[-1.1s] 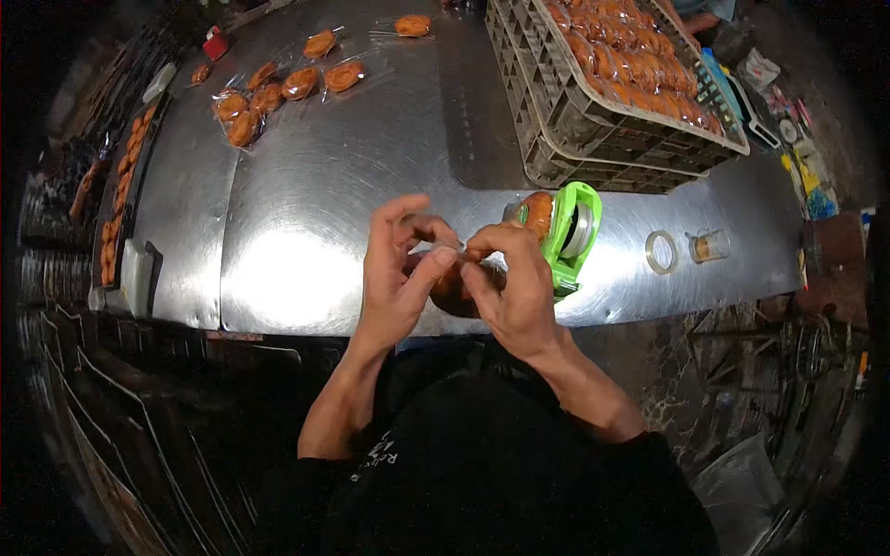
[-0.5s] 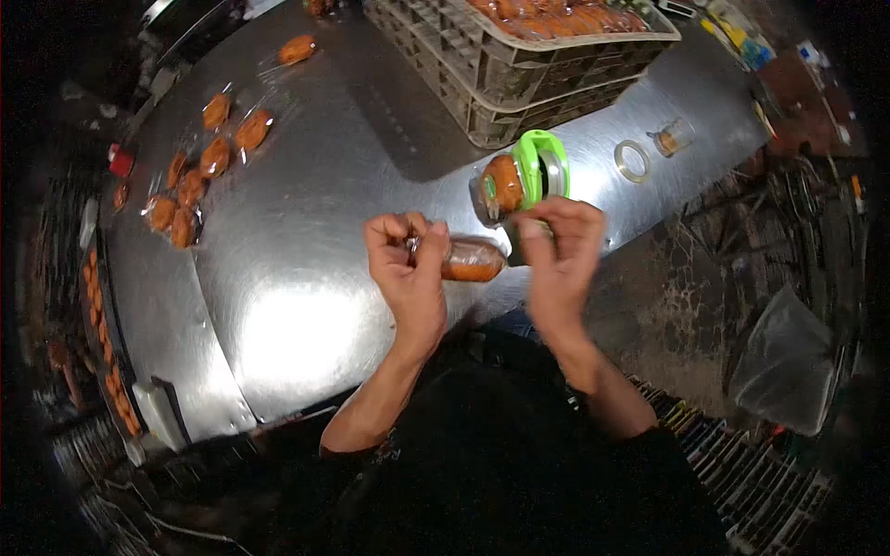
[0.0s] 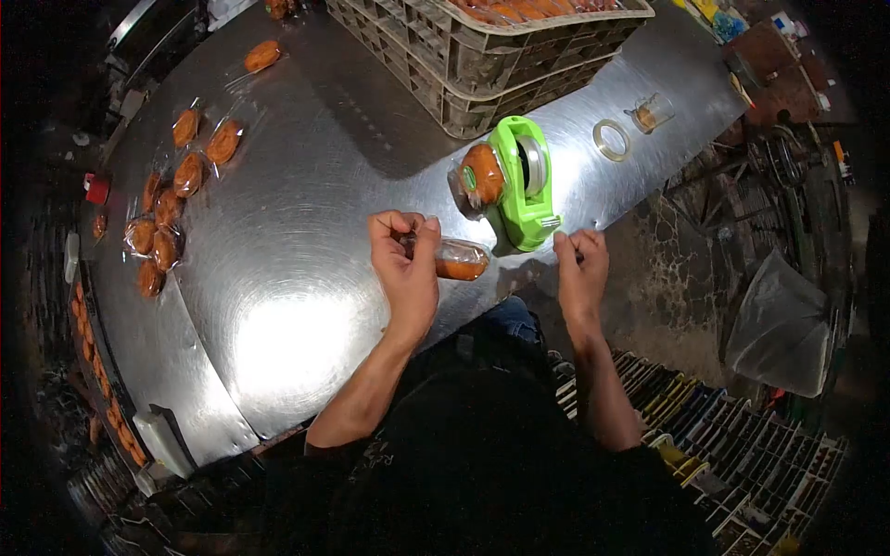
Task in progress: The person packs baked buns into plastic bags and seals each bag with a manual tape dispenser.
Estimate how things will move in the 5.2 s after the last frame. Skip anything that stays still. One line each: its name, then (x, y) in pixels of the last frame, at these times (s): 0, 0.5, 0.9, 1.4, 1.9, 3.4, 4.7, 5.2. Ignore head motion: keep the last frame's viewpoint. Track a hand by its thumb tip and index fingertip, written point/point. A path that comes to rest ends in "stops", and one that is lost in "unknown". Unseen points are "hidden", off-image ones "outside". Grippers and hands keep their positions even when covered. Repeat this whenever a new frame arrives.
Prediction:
bagged bun: (456, 260) (445, 273) (472, 290) (553, 257) (556, 304) (454, 181) stops
bagged bun: (149, 278) (149, 278) (149, 278) (149, 278) (149, 278) (149, 278) (152, 299) (778, 546)
left hand: (431, 222)/(408, 230) (416, 244)/(398, 252) (448, 258)/(429, 264) (536, 219)/(523, 224) (557, 270)/(542, 267) (119, 292)/(109, 310) (243, 197)/(295, 173) (449, 261)/(430, 261)
right hand: (555, 236)/(561, 247) (541, 204)/(550, 201) (526, 197)/(533, 204) (564, 282)/(581, 275) (550, 242)/(550, 253) (329, 334)/(295, 313) (346, 243)/(367, 174) (533, 214)/(529, 205)

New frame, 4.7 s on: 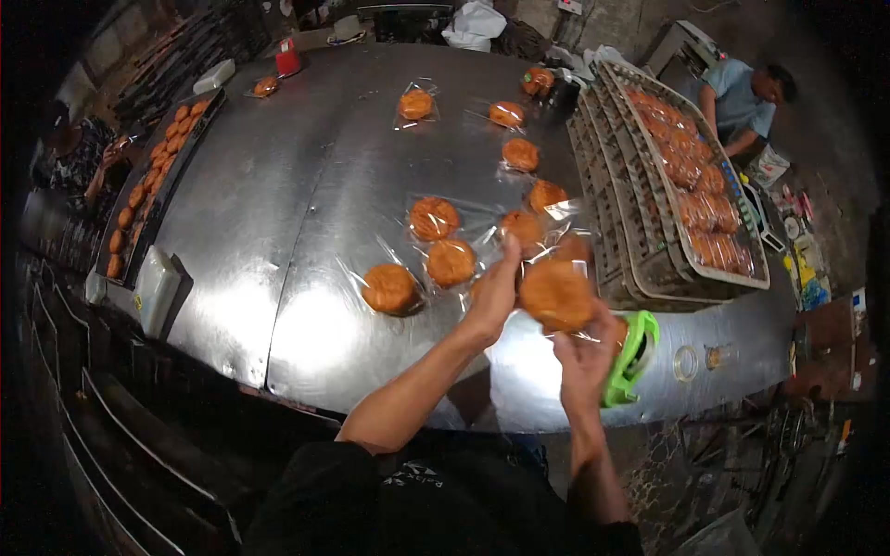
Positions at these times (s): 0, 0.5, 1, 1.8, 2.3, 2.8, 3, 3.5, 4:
bagged bun: (556, 293) (625, 375) (597, 413) (551, 398) (569, 392) (582, 382) (582, 389) (575, 392) (562, 329)
left hand: (503, 239)/(533, 255) (634, 392)/(629, 387) (622, 351)/(608, 371) (568, 389)/(564, 368) (594, 381)/(579, 333) (606, 368)/(588, 368) (605, 373)/(588, 371) (587, 373)/(572, 371) (583, 342)/(563, 314)
right hand: (559, 337)/(595, 305) (678, 392)/(678, 386) (686, 386)/(674, 381) (569, 396)/(578, 378) (601, 385)/(606, 378) (645, 385)/(653, 380) (642, 382)/(637, 387) (599, 400)/(606, 395) (624, 368)/(627, 362)

